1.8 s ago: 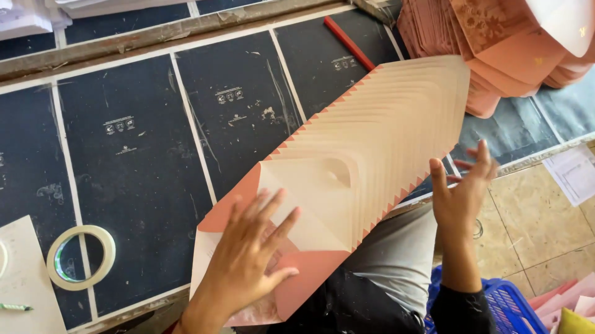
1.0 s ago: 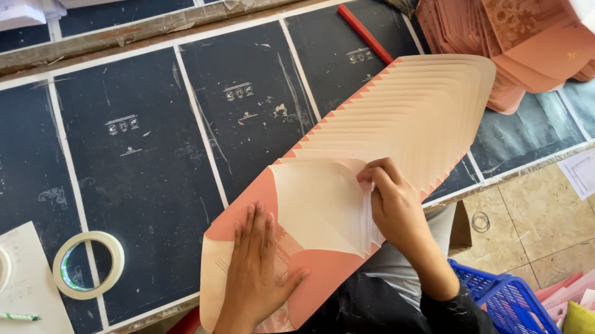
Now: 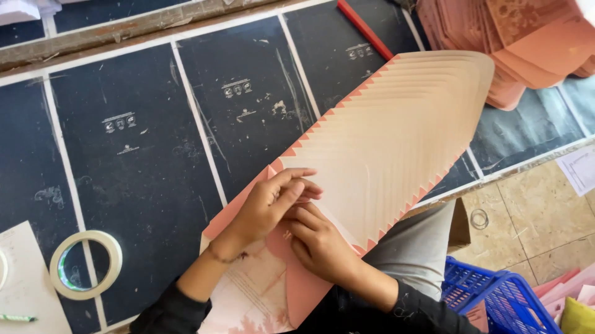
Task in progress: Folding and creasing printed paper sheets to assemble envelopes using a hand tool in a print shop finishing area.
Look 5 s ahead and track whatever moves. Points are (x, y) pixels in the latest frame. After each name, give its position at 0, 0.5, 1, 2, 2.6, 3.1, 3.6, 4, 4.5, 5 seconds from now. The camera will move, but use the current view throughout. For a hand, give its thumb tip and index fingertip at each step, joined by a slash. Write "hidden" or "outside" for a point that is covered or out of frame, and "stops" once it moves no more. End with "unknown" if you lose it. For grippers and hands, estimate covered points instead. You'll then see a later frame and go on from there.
left hand: (302, 189)/(313, 172) (315, 245)/(309, 221) (295, 285)/(285, 249) (311, 267)/(298, 235) (337, 249)/(328, 220) (323, 275)/(314, 242) (347, 237)/(337, 209) (344, 222)/(345, 208) (346, 250)/(339, 214) (353, 236)/(345, 206)
right hand: (299, 234)/(286, 234) (388, 184)/(366, 175) (292, 228)/(272, 201) (322, 213)/(292, 179) (402, 176)/(382, 152) (318, 220)/(295, 191) (391, 166)/(374, 147) (359, 174)/(341, 167) (328, 205)/(314, 179) (390, 156)/(378, 159)

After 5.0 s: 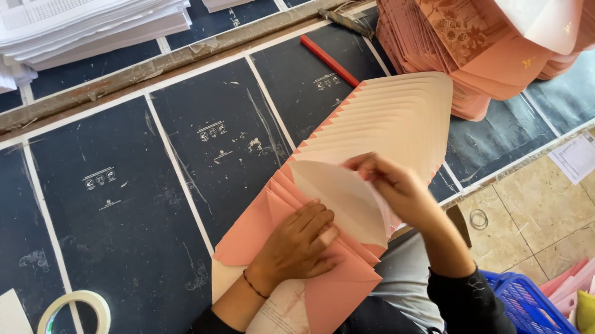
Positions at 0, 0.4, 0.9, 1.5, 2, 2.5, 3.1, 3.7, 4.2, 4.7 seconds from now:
stack of pink envelopes with cream insides: (330, 204) (329, 204) (335, 201) (333, 198) (334, 200) (331, 198) (337, 198) (334, 194) (335, 197) (336, 190)
left hand: (341, 261)/(331, 230) (327, 284)/(320, 246) (352, 243)/(342, 217) (336, 269)/(328, 238) (357, 238)/(346, 214) (335, 271)/(329, 236) (364, 230)/(351, 203) (347, 257)/(343, 223) (364, 217)/(355, 197) (354, 251)/(345, 216)
right hand: (368, 176)/(357, 180) (305, 234)/(290, 205) (404, 163)/(378, 154) (306, 228)/(295, 198) (411, 158)/(386, 148) (317, 221)/(301, 191) (406, 148)/(388, 141) (328, 209)/(309, 188) (410, 137)/(394, 132) (341, 194)/(319, 179)

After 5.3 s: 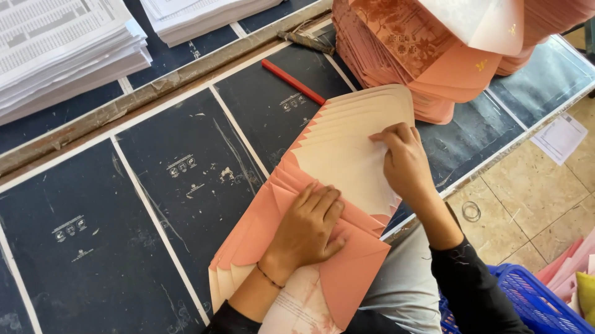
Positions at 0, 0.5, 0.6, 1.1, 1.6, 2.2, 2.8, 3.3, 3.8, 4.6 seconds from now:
stack of pink envelopes with cream insides: (314, 215) (310, 215) (313, 216) (314, 215) (314, 210) (312, 208) (302, 224) (294, 233) (303, 233) (302, 237)
left hand: (351, 233)/(341, 204) (340, 254)/(328, 231) (342, 247)/(330, 226) (358, 222)/(347, 195) (349, 248)/(335, 220) (359, 211)/(354, 184) (348, 230)/(338, 218) (328, 254)/(320, 248) (343, 228)/(339, 209) (338, 248)/(330, 234)
right hand: (390, 148)/(373, 143) (311, 220)/(293, 193) (309, 217)/(296, 194) (386, 139)/(378, 143) (320, 207)/(300, 196) (403, 144)/(407, 138) (393, 162)/(374, 145) (330, 217)/(305, 192) (374, 183)/(355, 165) (310, 222)/(300, 197)

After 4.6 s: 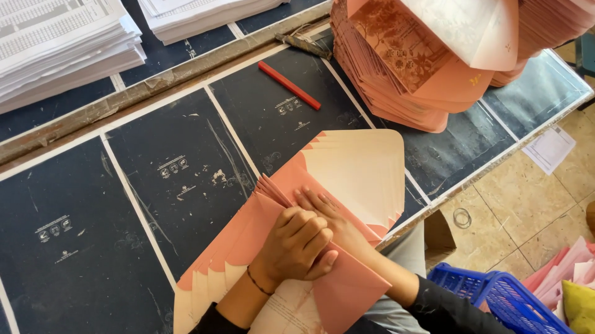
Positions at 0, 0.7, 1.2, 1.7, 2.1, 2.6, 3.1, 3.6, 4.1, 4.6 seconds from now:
stack of pink envelopes with cream insides: (297, 239) (298, 233) (304, 232) (301, 232) (302, 233) (303, 232) (302, 231) (301, 227) (304, 237) (314, 246)
left hand: (334, 251)/(325, 237) (349, 227)/(345, 206) (342, 234)/(337, 222) (357, 222)/(352, 199) (348, 242)/(340, 220) (362, 213)/(356, 201) (357, 229)/(346, 214) (368, 208)/(361, 188) (371, 220)/(361, 205) (397, 258)/(386, 243)
right hand: (306, 225)/(296, 199) (384, 164)/(366, 161) (333, 210)/(317, 184) (388, 160)/(367, 154) (321, 208)/(304, 198) (405, 151)/(392, 145) (340, 184)/(322, 172) (409, 150)/(392, 146) (339, 190)/(324, 173) (367, 202)/(381, 208)

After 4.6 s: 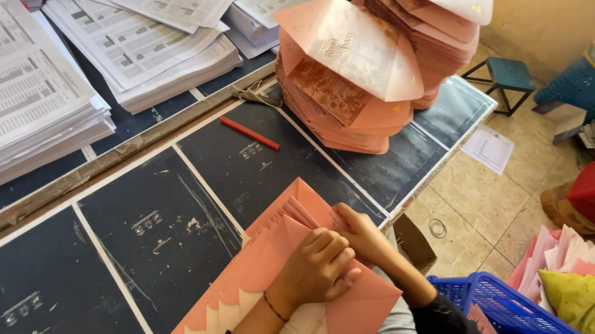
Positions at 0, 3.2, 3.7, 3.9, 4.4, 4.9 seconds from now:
stack of pink envelopes with cream insides: (288, 274) (263, 289) (247, 257) (246, 257) (241, 259) (239, 252)
right hand: (333, 224)/(345, 227) (314, 279)/(315, 226) (304, 227)/(303, 166) (303, 271)/(286, 215) (282, 256)/(287, 244) (286, 256)/(296, 211)

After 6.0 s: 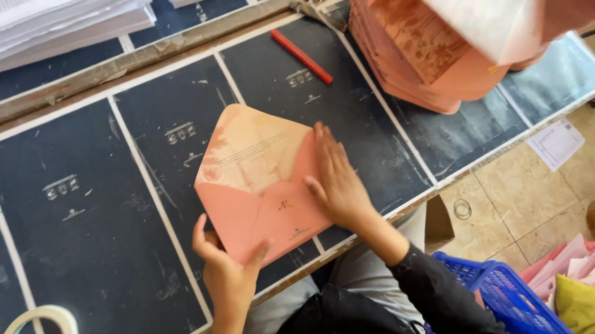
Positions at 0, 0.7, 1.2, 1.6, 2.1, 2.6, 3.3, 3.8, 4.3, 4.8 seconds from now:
stack of pink envelopes with cream insides: (265, 186) (295, 210) (284, 187) (299, 211) (304, 215) outside (499, 327) (502, 308) stops
single unfolded pink envelope sheet: hidden (456, 234) (456, 234) (456, 234) (456, 234) (456, 234) (456, 234) (456, 234) (456, 234) (448, 213)
left hand: (270, 243)/(202, 220) (249, 242)/(215, 209) (244, 238)/(211, 215) (164, 247)/(152, 221) (151, 285)/(170, 227) (194, 168)/(200, 161) (358, 211)/(344, 188) (348, 225)/(344, 207) (364, 219)/(360, 204) (363, 212)/(358, 201)
right hand: (302, 181)/(314, 136) (348, 201)/(342, 178) (333, 198)/(334, 154) (331, 209)/(327, 170) (334, 219)/(325, 194) outside (469, 274)/(476, 270) (420, 264)/(417, 261) (427, 259)/(446, 255) (432, 226)/(427, 222)

